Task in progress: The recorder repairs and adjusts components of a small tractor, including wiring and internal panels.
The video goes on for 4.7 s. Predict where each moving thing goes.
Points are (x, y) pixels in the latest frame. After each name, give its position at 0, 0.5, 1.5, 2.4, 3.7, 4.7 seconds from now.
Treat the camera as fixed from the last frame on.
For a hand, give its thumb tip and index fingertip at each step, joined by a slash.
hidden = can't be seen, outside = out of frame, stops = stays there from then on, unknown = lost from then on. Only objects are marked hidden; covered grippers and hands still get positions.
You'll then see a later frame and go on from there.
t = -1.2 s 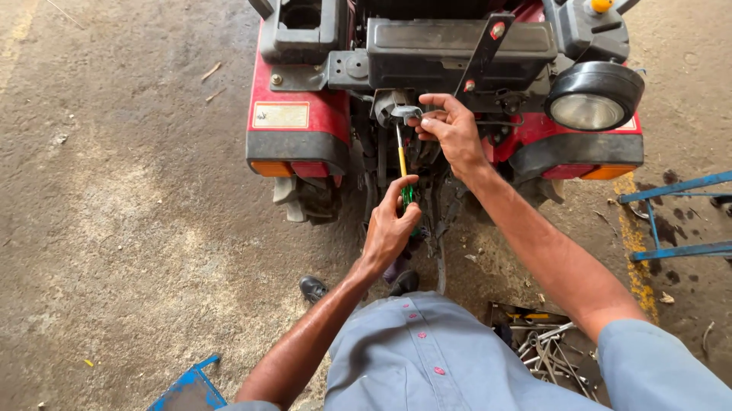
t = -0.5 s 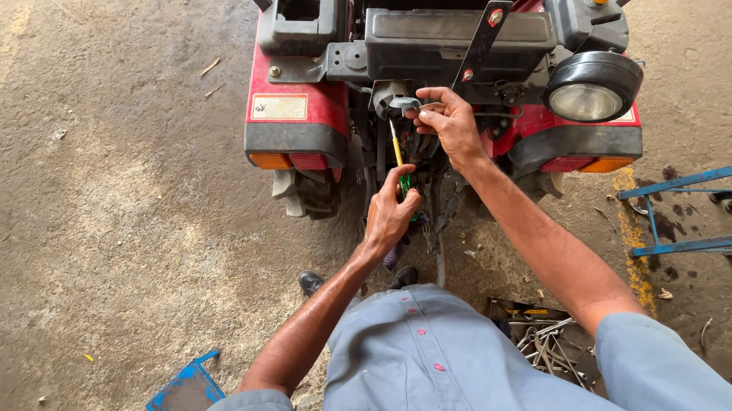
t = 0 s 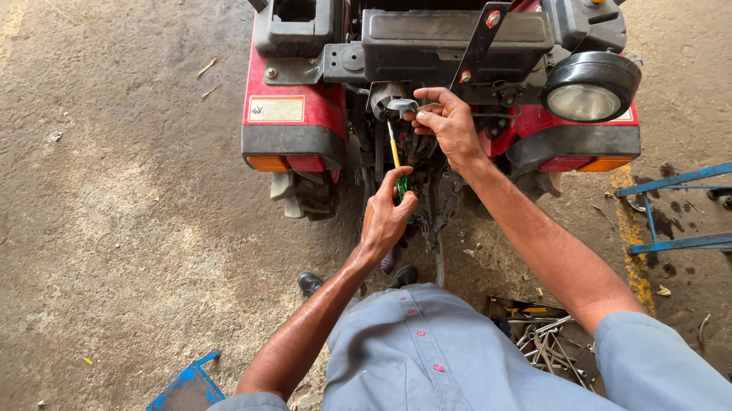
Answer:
left hand: (411, 194)/(408, 171) (412, 194)/(409, 170) (412, 180)/(416, 166) (412, 182)/(416, 168) (415, 178)/(420, 165) (413, 183)/(416, 169)

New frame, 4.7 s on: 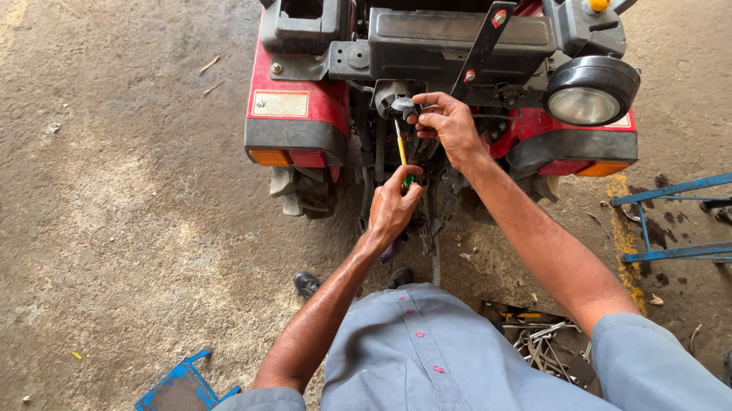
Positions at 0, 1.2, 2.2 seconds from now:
yellow and green screwdriver: (404, 159) (406, 163) (408, 214)
left hand: (416, 185)/(418, 172) (418, 188)/(421, 177) (411, 227)/(404, 206)
right hand: (424, 114)/(414, 100) (422, 122)/(413, 109) (414, 205)/(399, 205)

